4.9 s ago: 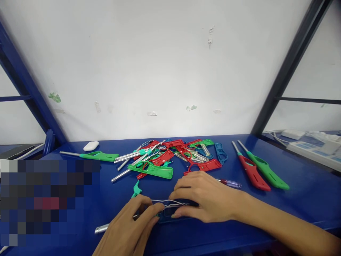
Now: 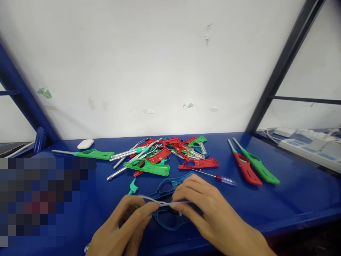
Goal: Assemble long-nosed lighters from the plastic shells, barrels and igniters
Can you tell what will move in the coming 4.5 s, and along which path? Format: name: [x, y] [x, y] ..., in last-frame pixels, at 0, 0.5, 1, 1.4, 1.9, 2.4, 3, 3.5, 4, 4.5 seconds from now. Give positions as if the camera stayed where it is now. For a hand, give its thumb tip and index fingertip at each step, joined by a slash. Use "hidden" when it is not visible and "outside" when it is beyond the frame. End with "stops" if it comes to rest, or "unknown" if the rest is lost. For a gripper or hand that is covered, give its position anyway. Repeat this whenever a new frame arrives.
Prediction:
metal barrel with teal collar and wired igniter: [136, 222] [136, 217] [136, 217] [135, 213] [135, 210] stops
right hand: [172, 206]/[172, 208] [174, 188]/[166, 196] [168, 203]/[166, 209] [168, 204]/[164, 212] [169, 208]/[162, 215] [168, 208]/[162, 213] [169, 208]/[163, 214] [169, 208]/[161, 214] [170, 205]/[162, 213] [171, 205]/[165, 213]

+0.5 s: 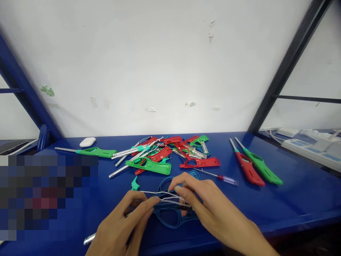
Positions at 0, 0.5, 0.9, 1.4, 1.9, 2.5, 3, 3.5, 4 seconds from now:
metal barrel with teal collar and wired igniter: [137, 215] [137, 214] [136, 210] [137, 207] stops
left hand: [148, 211]/[159, 197] [147, 211]/[156, 200] [142, 212]/[154, 201] [143, 211]/[152, 202] [142, 210]/[154, 202] [132, 217]/[159, 202] [129, 217]/[156, 203] [144, 206]/[158, 201] [146, 206]/[156, 204]
right hand: [175, 187]/[168, 195] [169, 201]/[168, 208] [170, 203]/[165, 210] [170, 206]/[164, 213] [169, 206]/[163, 211] [170, 206]/[164, 212] [170, 207]/[162, 212] [172, 204]/[163, 211] [172, 203]/[166, 211]

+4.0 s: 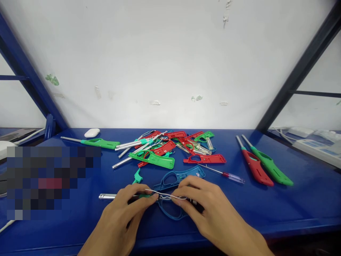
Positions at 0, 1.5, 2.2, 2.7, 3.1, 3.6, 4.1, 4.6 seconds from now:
left hand: [148, 198]/[159, 197] [140, 202]/[161, 197] [142, 199]/[162, 196] [147, 200]/[163, 197] [153, 203]/[163, 199] [153, 202]/[160, 198] [152, 199]/[162, 197] [134, 207]/[161, 200]
right hand: [175, 197]/[168, 204] [184, 201]/[179, 200] [182, 200]/[177, 199] [185, 196]/[184, 202] [187, 193]/[186, 199] [188, 193]/[186, 197] [186, 197]/[185, 200] [186, 197]/[185, 200]

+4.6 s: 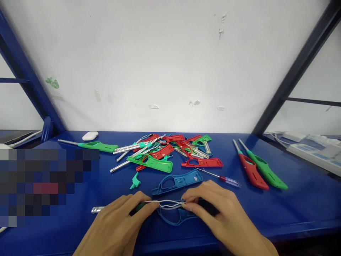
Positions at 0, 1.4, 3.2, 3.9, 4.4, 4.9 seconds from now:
blue lighter shell half: [181, 213] [182, 211] [185, 205] stops
left hand: [132, 212]/[159, 204] [147, 211]/[162, 207] unknown
right hand: [184, 201]/[183, 205] [185, 202]/[181, 197] [180, 150]/[178, 142] [176, 148]/[175, 140] [172, 156]/[172, 149] [182, 184]/[184, 181]

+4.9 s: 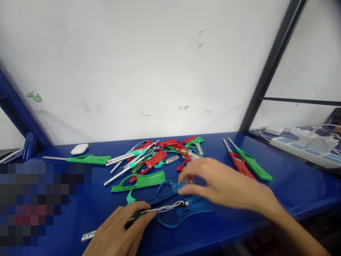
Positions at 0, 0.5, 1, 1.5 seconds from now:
small teal plastic trigger: [131, 198] [131, 198] [131, 198] [126, 191]
right hand: [177, 189]/[179, 185] [176, 201]/[175, 205] [178, 200]/[173, 197] [179, 203]/[183, 206]

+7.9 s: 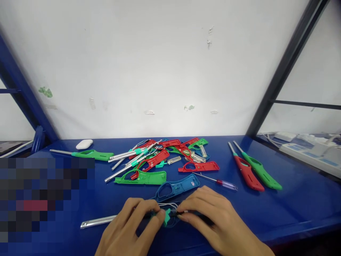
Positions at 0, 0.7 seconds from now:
left hand: [156, 229]/[165, 214] [160, 217]/[169, 215]
right hand: [181, 216]/[177, 216] [183, 210]/[182, 210]

